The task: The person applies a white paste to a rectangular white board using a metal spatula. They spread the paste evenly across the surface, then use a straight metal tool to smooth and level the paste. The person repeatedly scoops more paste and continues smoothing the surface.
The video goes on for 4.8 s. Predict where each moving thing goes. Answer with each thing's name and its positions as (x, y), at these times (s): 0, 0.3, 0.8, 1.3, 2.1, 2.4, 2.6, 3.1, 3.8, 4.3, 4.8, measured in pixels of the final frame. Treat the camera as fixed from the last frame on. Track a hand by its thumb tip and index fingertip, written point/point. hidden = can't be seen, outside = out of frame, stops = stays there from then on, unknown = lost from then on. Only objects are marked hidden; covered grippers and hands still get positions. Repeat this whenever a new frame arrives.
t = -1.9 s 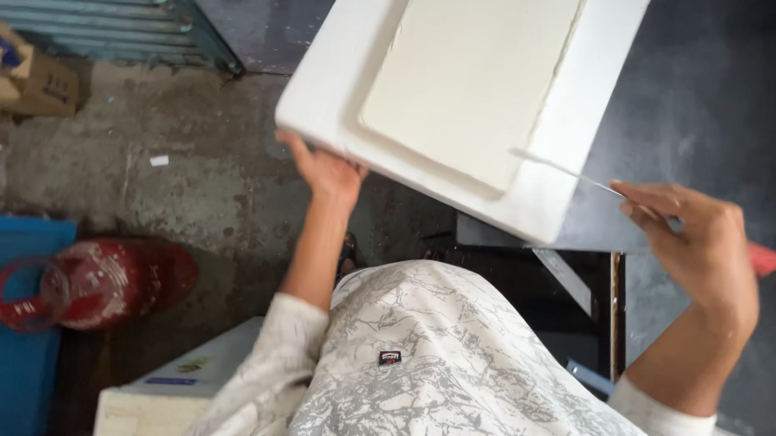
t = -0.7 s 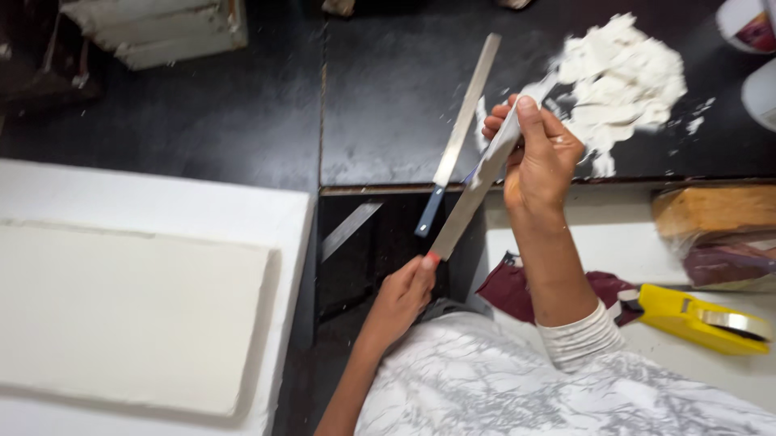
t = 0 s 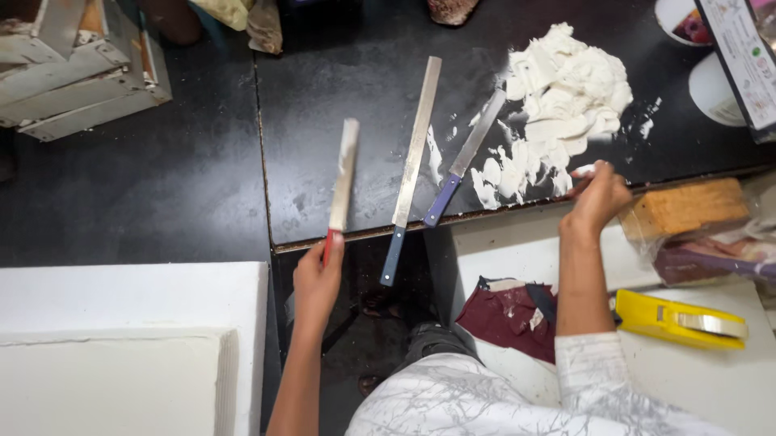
white board with rectangular frosted cake: (73, 394) (73, 394) (73, 394) (73, 394) (71, 332) (77, 351) (75, 360) (72, 376) (68, 372) (16, 401) (16, 401)
red-handled icing knife: (341, 200) (302, 162) stops
long palette knife with dark blue handle: (411, 172) (411, 172) (387, 168) (399, 188) (184, 196) (110, 210) (45, 220) (9, 216) (73, 302) (152, 209) (365, 192)
left hand: (338, 238)/(338, 252) (347, 250)/(330, 239) (359, 260)/(350, 256) (366, 325)/(359, 297) outside outside outside outside outside outside (331, 345)/(338, 366)
right hand: (601, 166)/(591, 174) (600, 179)/(658, 181) (447, 201)/(491, 175) (359, 201)/(370, 201) (180, 254)/(170, 232) (95, 236)/(86, 221) (44, 231)/(39, 217) (13, 223)/(9, 211) (93, 298)/(89, 290) (154, 284)/(138, 240) (342, 193)/(324, 193)

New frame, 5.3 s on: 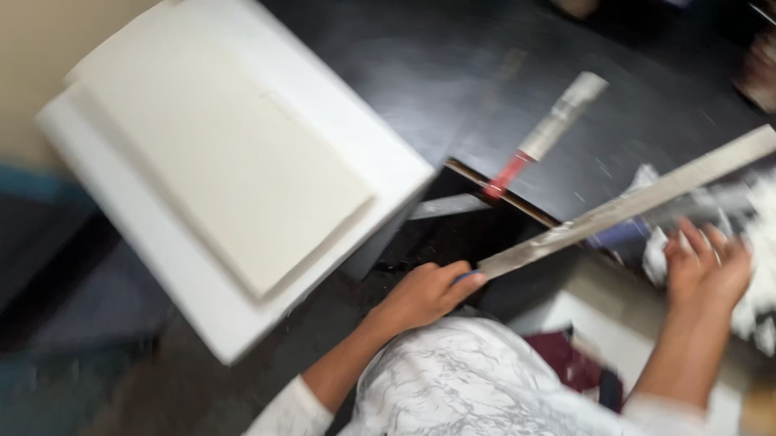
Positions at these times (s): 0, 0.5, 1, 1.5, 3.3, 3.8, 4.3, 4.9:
white board with rectangular frosted cake: (218, 139) (218, 139) (218, 139) (218, 139) (218, 139) (218, 139) (216, 138) (175, 179)
long palette knife with dark blue handle: (594, 222) (438, 109) (352, 45) (356, 73) (523, 248) (519, 178) (412, 152) (401, 166)
left hand: (477, 281)/(462, 288) (409, 231)/(405, 233) (219, 270)/(211, 280) (224, 280)/(215, 291) (454, 282)/(445, 298) (476, 255)/(455, 265) (175, 263)/(202, 271) (265, 270)/(276, 275)
right hand: (746, 225)/(706, 211) (452, 150)/(452, 123) (380, 67)/(383, 65) (381, 92)/(383, 86) (628, 216)/(618, 209) (516, 195)/(512, 184) (430, 208)/(430, 167) (413, 214)/(423, 180)

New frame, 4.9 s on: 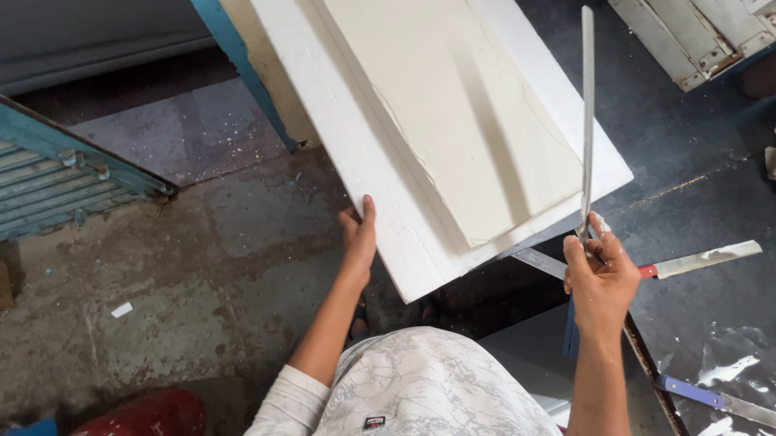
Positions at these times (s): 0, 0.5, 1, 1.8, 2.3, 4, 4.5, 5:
white board with rectangular frosted cake: (443, 85) (450, 93) (458, 95) (431, 69) (438, 74) (480, 75) stops
long palette knife with dark blue handle: (586, 194) (574, 212) (591, 200) (584, 231) (572, 231) (732, 382) (631, 195) (563, 197)
left hand: (370, 200)/(362, 209) (361, 177)/(331, 156) (367, 177)/(339, 155) (366, 178)/(334, 157) (366, 177)/(332, 157) (589, 341)/(555, 330) (530, 256)/(497, 247) (333, 96)/(316, 88)
right hand: (570, 241)/(593, 217) (557, 259)/(578, 236) (570, 248)/(591, 226) (570, 267)/(580, 263) (558, 267)/(571, 257) outside (584, 222)/(615, 206) (534, 234)/(562, 215)

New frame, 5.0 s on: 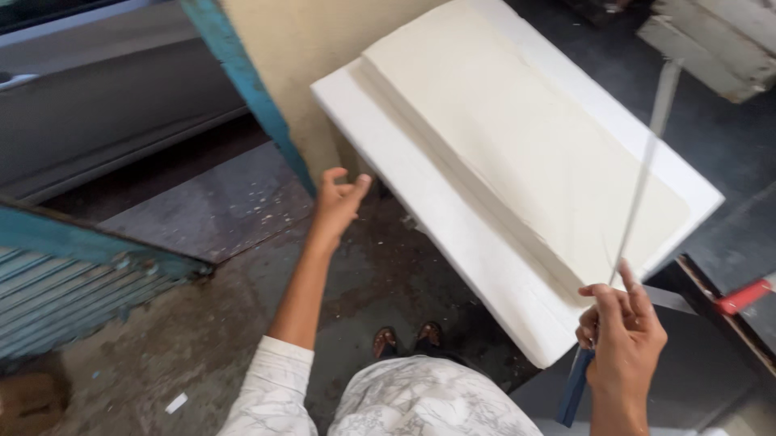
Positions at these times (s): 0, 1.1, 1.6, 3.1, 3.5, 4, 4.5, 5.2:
white board with rectangular frosted cake: (521, 145) (462, 126) (456, 140) (471, 134) (498, 142) (517, 148) stops
long palette knife with dark blue handle: (623, 248) (576, 362) (552, 370) (501, 228) (520, 228) (540, 226) (602, 258) outside
left hand: (368, 177)/(347, 170) (310, 113)/(318, 126) (301, 111)/(309, 126) (327, 124)/(330, 125) (342, 130)/(340, 128) (345, 120)/(339, 112) (507, 273)/(508, 271) (589, 396)/(547, 384)
right hand: (604, 291)/(625, 265) (516, 379)/(541, 391) (512, 374)/(535, 387) (470, 263)/(492, 255) (496, 261)/(503, 262) (516, 256)/(532, 247) (559, 266)/(608, 259) outside

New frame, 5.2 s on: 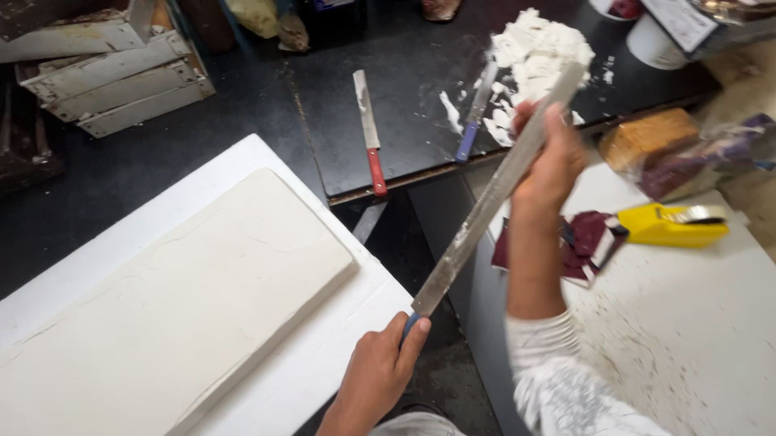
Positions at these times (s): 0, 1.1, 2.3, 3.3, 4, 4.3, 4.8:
white board with rectangular frosted cake: (158, 333) (158, 333) (156, 350) (171, 321) (140, 344) stops
long palette knife with dark blue handle: (481, 212) (335, 258) (378, 351) (275, 390) (127, 423) (238, 355) (420, 196)
left hand: (424, 323)/(412, 345) (283, 386)/(292, 373) outside outside outside outside (375, 317)/(377, 353)
right hand: (558, 113)/(540, 110) (329, 285)/(331, 251) (373, 390)/(394, 372) (266, 424)/(292, 399) outside (251, 421)/(270, 353) (425, 177)/(411, 178)

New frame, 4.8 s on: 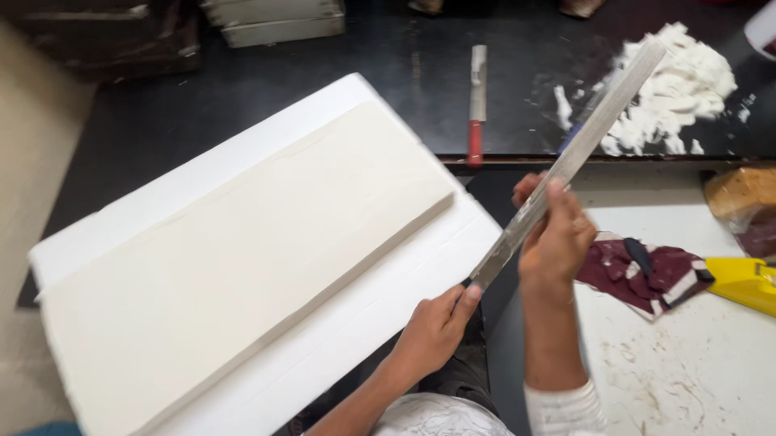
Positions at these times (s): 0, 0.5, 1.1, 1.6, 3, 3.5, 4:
long palette knife with dark blue handle: (546, 194) (539, 157) (453, 171) (266, 256) (184, 351) (191, 318) (224, 252)
left hand: (472, 288)/(458, 321) (492, 235)/(483, 265) (405, 266)/(402, 257) (79, 424)/(99, 409) (115, 407)/(132, 394) (112, 406)/(131, 393) (75, 417)/(91, 405)
right hand: (553, 178)/(538, 175) (643, 128)/(628, 128) (448, 199)/(449, 181) (313, 302)/(301, 290) (211, 368)/(194, 338) (209, 334)/(195, 301) (245, 306)/(249, 246)

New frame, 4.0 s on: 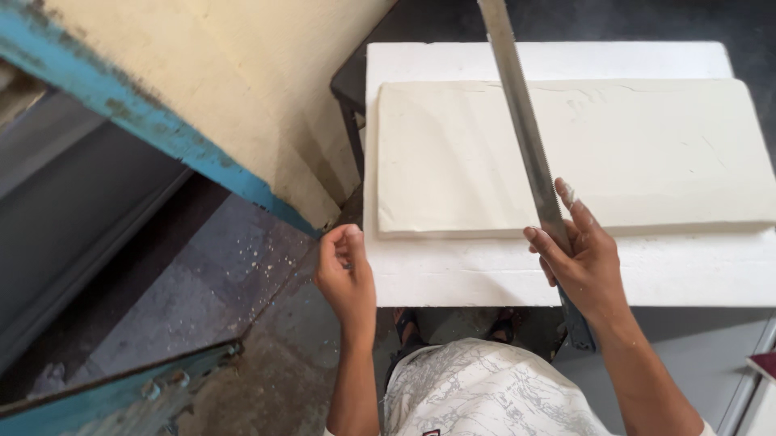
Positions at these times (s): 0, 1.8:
long palette knife with dark blue handle: (540, 176) outside
left hand: (360, 232)/(360, 229) (764, 279)/(720, 293)
right hand: (532, 232)/(558, 184) outside

